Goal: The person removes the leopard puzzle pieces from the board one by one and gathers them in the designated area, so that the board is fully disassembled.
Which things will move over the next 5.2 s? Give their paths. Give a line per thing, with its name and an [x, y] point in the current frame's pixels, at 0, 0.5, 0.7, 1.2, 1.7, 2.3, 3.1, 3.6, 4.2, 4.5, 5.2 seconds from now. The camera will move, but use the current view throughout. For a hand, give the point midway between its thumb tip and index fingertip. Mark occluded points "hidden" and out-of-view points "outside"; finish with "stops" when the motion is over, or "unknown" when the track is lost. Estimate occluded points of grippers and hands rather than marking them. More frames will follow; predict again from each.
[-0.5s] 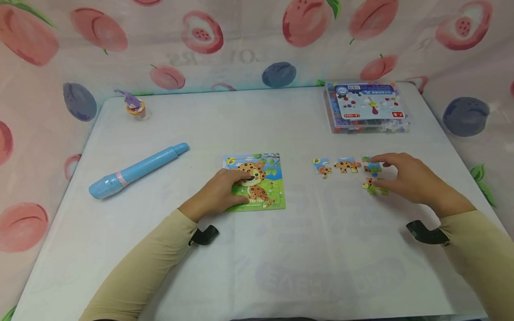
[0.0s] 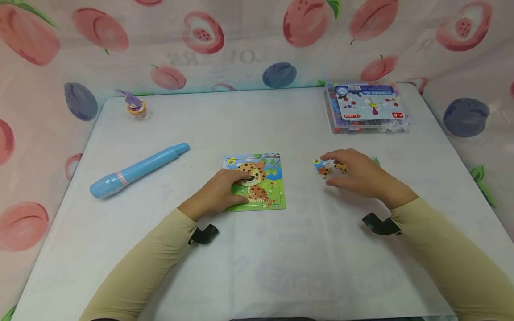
leopard face puzzle piece: [254, 178] [254, 178] [254, 178] [254, 178] [252, 179] [253, 180] [262, 177] [286, 170] [326, 169] [341, 171] [352, 183]
right hand: [323, 170] [281, 176] [270, 178] [260, 181] [258, 182] [258, 181] [268, 174] [294, 169] [335, 169] [348, 171] [358, 185]

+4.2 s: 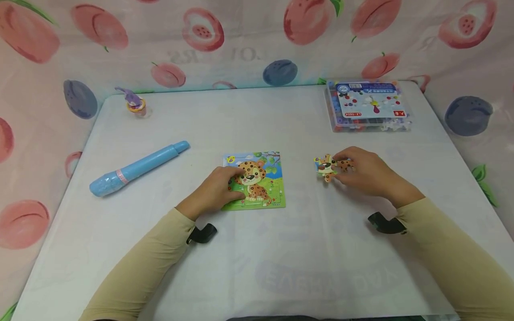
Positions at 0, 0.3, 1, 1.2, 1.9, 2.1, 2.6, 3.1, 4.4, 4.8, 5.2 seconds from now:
leopard face puzzle piece: [326, 168] [341, 170] [353, 182] stops
right hand: [336, 168] [349, 170] [359, 183] [359, 185] [361, 186] [361, 186] [362, 177] [345, 170] [257, 179] [249, 182] [245, 182]

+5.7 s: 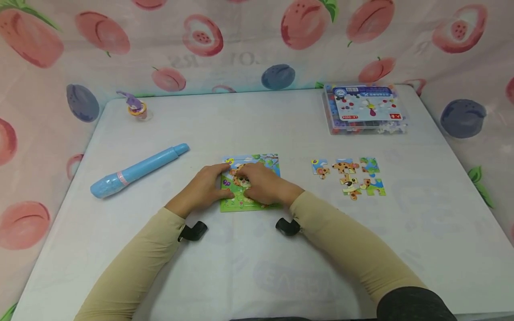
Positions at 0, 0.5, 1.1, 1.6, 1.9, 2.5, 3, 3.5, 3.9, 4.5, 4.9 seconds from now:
leopard cheek puzzle edge piece: [233, 181] [234, 181] [234, 181] [235, 179] [236, 179] [256, 173] [293, 173] [317, 177] [327, 184] [329, 189] [329, 190]
right hand: [242, 183] [241, 182] [239, 179] [238, 178] [237, 179] [261, 174] [298, 172] [323, 178] [333, 186] [334, 191] [334, 190]

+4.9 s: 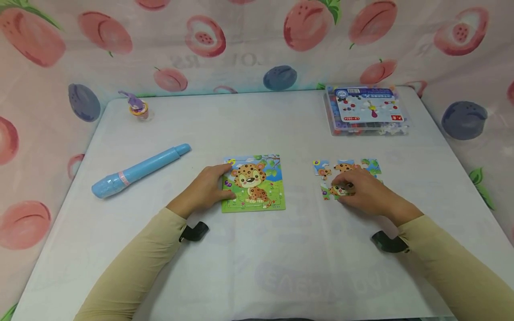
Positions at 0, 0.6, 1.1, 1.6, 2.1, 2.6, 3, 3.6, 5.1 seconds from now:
right hand: [336, 191] [326, 179] [301, 179] [284, 184] [275, 190] [275, 194] [275, 194] [274, 194] [279, 190]

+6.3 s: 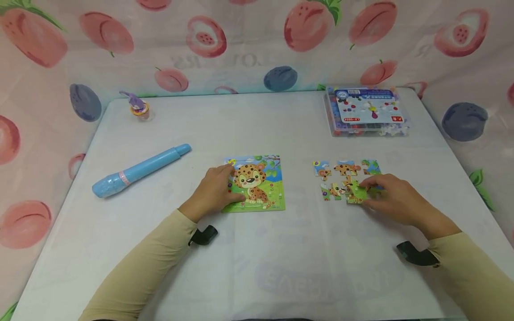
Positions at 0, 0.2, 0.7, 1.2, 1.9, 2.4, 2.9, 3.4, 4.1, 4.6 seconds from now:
green puzzle corner piece: [357, 193] [366, 197] [378, 204] [382, 212] [384, 215] stops
right hand: [362, 195] [371, 199] [382, 207] [385, 213] [370, 198] [315, 186] [283, 191] [264, 194] [260, 198] [258, 198]

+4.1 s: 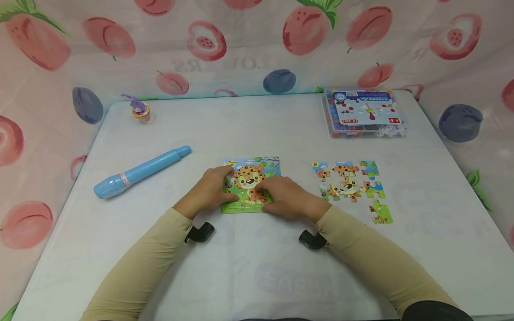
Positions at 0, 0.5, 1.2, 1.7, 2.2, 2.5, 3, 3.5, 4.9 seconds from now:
leopard paws puzzle piece: [254, 198] [254, 197] [253, 197] [267, 194] [289, 188] [305, 187] [331, 192] [350, 199] [356, 212]
right hand: [259, 198] [257, 199] [257, 197] [272, 190] [297, 187] [313, 187] [340, 192] [357, 199] [363, 212]

